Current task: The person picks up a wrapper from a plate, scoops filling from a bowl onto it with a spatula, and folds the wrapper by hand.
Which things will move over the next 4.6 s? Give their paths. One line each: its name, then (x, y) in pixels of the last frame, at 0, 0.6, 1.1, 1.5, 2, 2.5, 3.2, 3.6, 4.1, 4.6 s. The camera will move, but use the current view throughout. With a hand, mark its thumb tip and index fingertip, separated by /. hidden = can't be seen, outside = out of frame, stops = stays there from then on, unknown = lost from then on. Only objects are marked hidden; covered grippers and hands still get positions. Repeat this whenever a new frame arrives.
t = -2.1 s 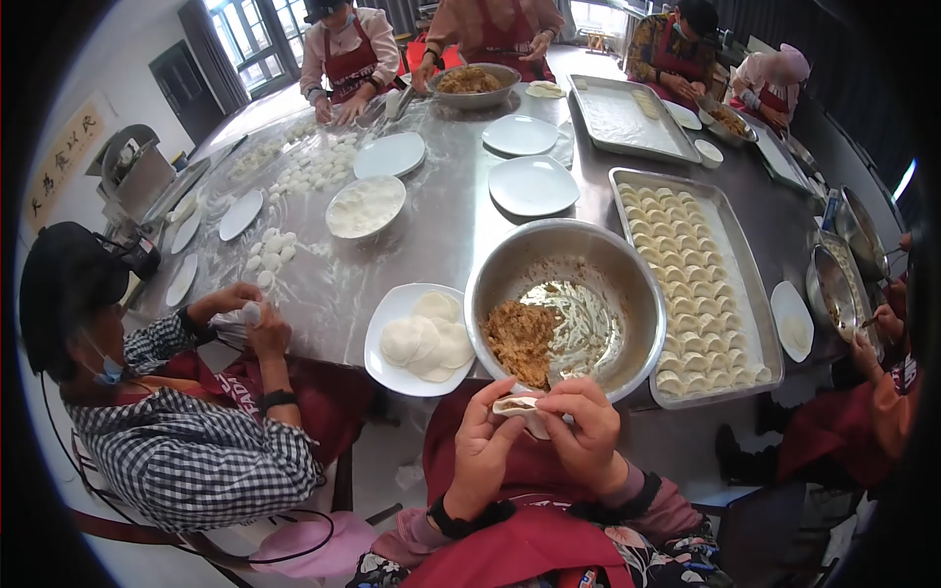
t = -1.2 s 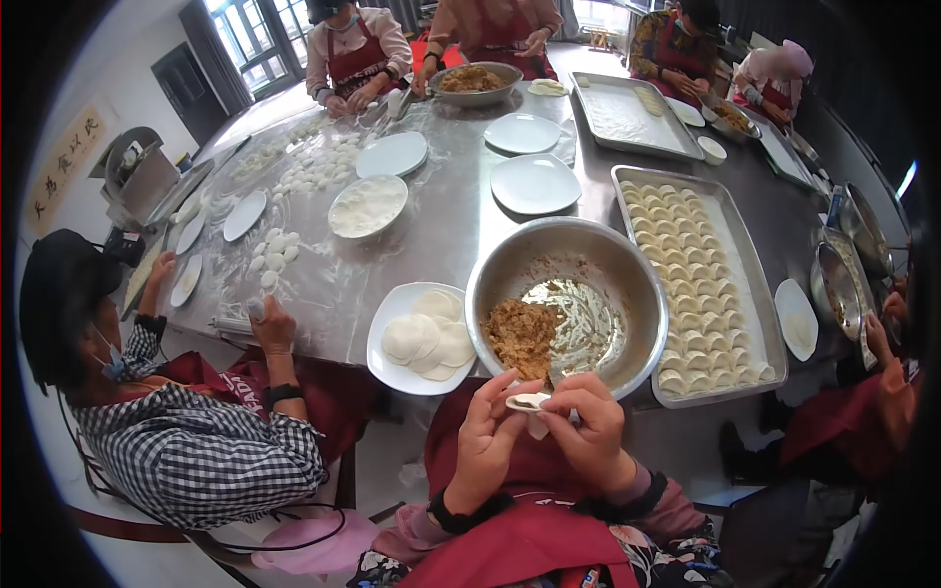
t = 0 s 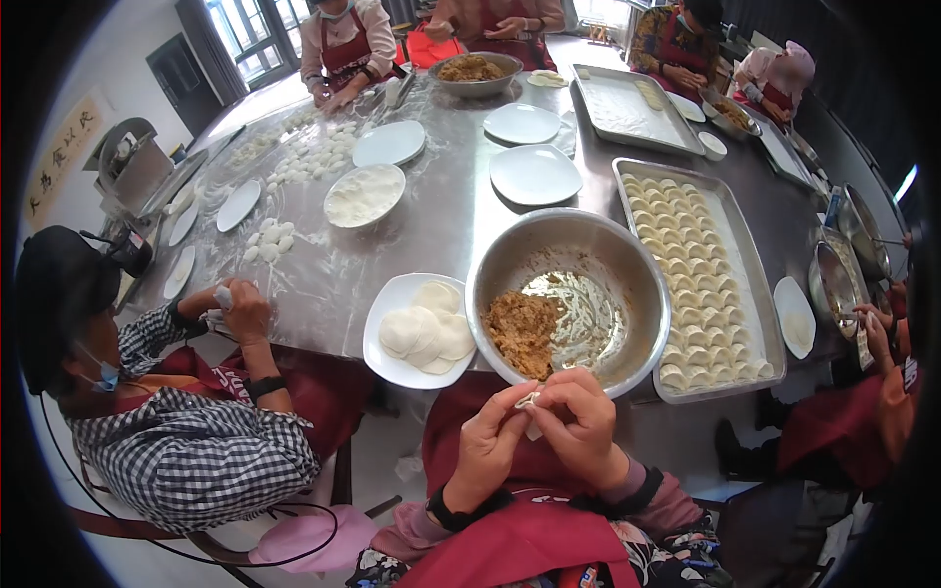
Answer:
crescent dumpling: (531, 407) (524, 408) (529, 420) (545, 429) (560, 423) (552, 411) (590, 377) (603, 385) (605, 392) (591, 398)
left hand: (527, 417)/(531, 386) (517, 419)/(516, 378) (526, 422)/(510, 370) (535, 436)/(542, 402) (556, 432)/(552, 404) (559, 432)/(549, 391) (543, 385)/(574, 351) (535, 378)/(581, 358) (541, 376)/(595, 362) (551, 380)/(596, 368)
right hand: (529, 408)/(540, 400) (524, 408)/(528, 400) (526, 418)/(514, 390) (532, 432)/(528, 420) (546, 433)/(542, 421) (552, 422)/(546, 409) (589, 379)/(595, 339) (610, 382)/(610, 342) (612, 391)/(607, 365) (593, 402)/(592, 382)

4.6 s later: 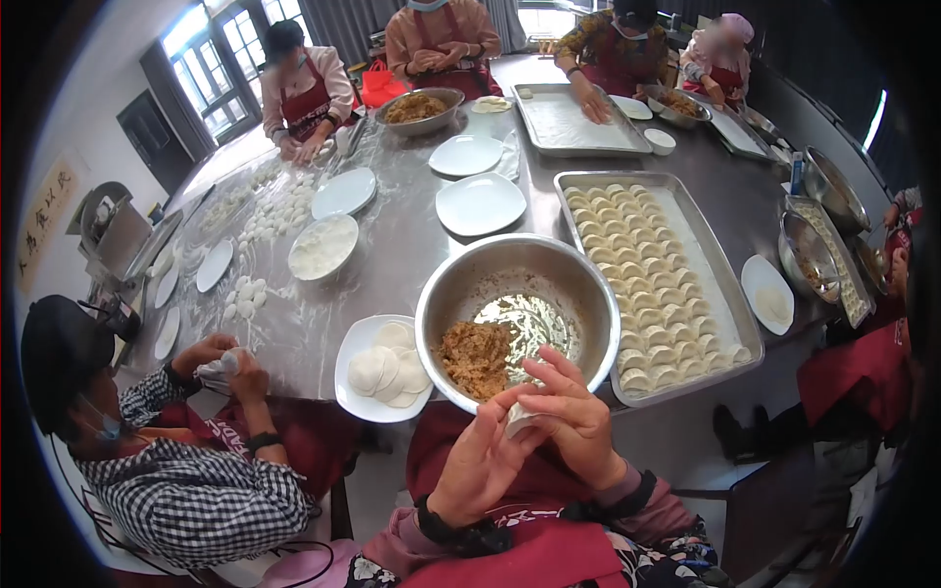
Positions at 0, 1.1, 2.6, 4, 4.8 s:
crescent dumpling: (525, 416) (510, 434) (530, 425) (573, 420) (727, 341)
left hand: (478, 403)/(530, 387) (485, 404)/(542, 394) (482, 400)/(544, 391) (497, 401)/(566, 387) (422, 391)/(467, 362)
right hand: (529, 419)/(522, 401) (523, 427)/(516, 422) (537, 432)/(531, 423) (569, 428)/(573, 387) (720, 346)/(722, 329)

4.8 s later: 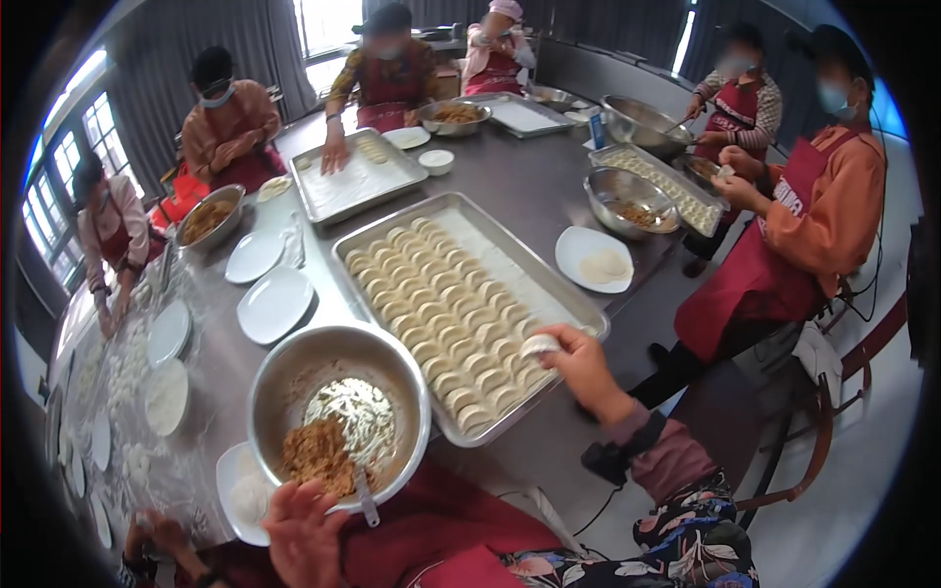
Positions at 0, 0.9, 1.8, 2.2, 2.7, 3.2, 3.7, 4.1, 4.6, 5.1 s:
crescent dumpling: (540, 347) (573, 328) (567, 328) stops
round dough wrapper: (250, 500) (250, 500) (250, 500) (250, 500) (250, 500) (253, 499) (242, 509) (244, 522) (258, 524) (248, 529)
flat metal spatula: (365, 494) (365, 494) (365, 494) (365, 494) (365, 494) (365, 494) (365, 494) (364, 494) (363, 490) (334, 414)
left hand: (258, 521)/(283, 482) (278, 515)/(293, 486) (270, 520)/(283, 495) (209, 528)/(212, 519) (241, 498)/(232, 483) (241, 499)/(234, 491) (228, 501)/(225, 498) (234, 532)/(230, 513) (249, 531)/(238, 521) (230, 536)/(230, 520)
right hand: (536, 354)/(531, 336) (568, 320)/(558, 313) (564, 315)/(559, 317) (574, 317)/(573, 308) (505, 450)/(499, 446) (472, 496)/(469, 492) (441, 495)/(430, 486) (369, 516)/(340, 499) (357, 506)/(344, 498) (339, 427)/(327, 420)

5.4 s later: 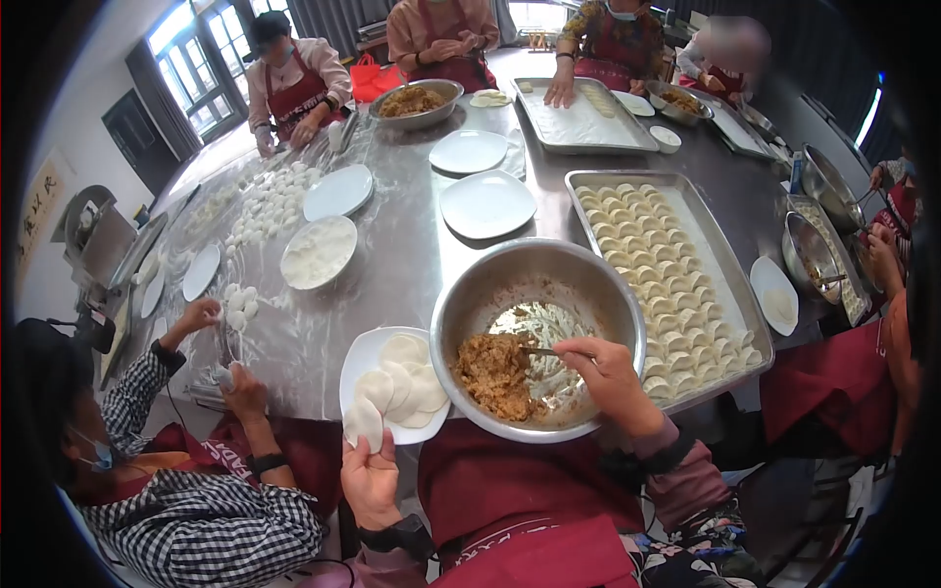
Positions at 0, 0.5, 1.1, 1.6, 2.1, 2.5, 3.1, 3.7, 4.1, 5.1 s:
round dough wrapper: (363, 425) (392, 431) (476, 405) (406, 409) (406, 421) (427, 421) (461, 420) (455, 427) (449, 428) (457, 445)
flat metal spatula: (551, 351) (549, 364) (502, 419) (578, 389) (554, 375) (553, 381) (502, 419) (513, 425) (521, 421) (537, 417)
left hand: (358, 434)/(353, 412) (380, 440)/(381, 414) (412, 413)/(469, 378) (349, 426)/(391, 386) (357, 435)/(390, 400) unknown
right hand: (568, 355)/(560, 349) (579, 353)/(566, 349) (546, 483)/(526, 463) (589, 394)/(581, 386) (575, 380)/(566, 372) (573, 384)/(562, 375) (558, 456)/(544, 443) (577, 421)/(560, 416) (582, 419)/(567, 411) (543, 462)/(537, 438)

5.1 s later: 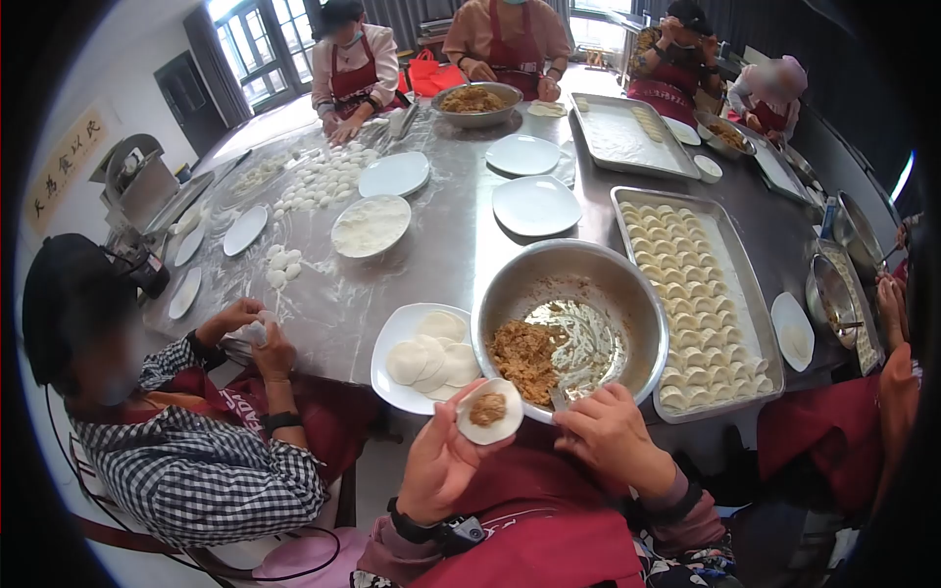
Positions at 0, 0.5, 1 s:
round dough wrapper: (490, 410) (545, 421) (540, 420)
left hand: (432, 400)/(477, 382) (497, 399)/(542, 389) (548, 434)/(546, 398)
right hand: (563, 442)/(561, 418) (564, 452)/(568, 445) (559, 422)/(567, 416)

